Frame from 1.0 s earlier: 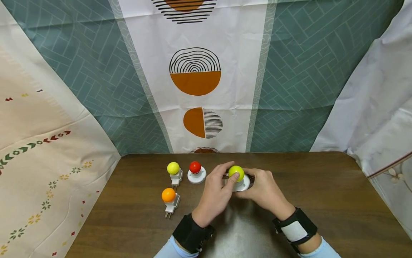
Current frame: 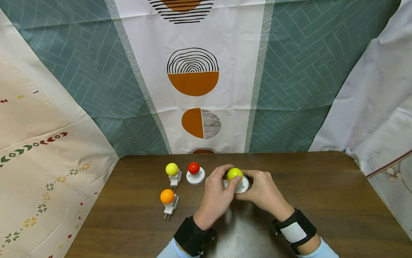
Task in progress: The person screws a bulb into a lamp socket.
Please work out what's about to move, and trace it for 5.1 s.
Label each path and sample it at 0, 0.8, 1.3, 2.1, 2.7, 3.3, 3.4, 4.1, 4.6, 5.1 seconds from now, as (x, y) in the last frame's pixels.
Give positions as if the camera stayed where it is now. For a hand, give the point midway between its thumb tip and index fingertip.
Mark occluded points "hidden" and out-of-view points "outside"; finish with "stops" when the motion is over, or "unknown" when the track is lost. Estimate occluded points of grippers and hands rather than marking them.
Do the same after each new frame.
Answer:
yellow-green light bulb: (235, 175) (236, 173) (236, 173) (238, 176) (245, 172) (241, 178) (240, 179) (237, 192) (215, 183) (201, 184)
round white lamp socket: (239, 186) (240, 184) (240, 184) (240, 186) (244, 183) (240, 188) (240, 190) (238, 201) (217, 193) (203, 192)
left hand: (236, 173) (235, 170) (236, 173) (237, 175) (227, 177) (234, 186) (236, 187) (237, 197) (217, 191) (202, 193)
right hand: (233, 184) (234, 183) (235, 183) (235, 187) (241, 184) (238, 187) (237, 189) (234, 198) (239, 189) (242, 185)

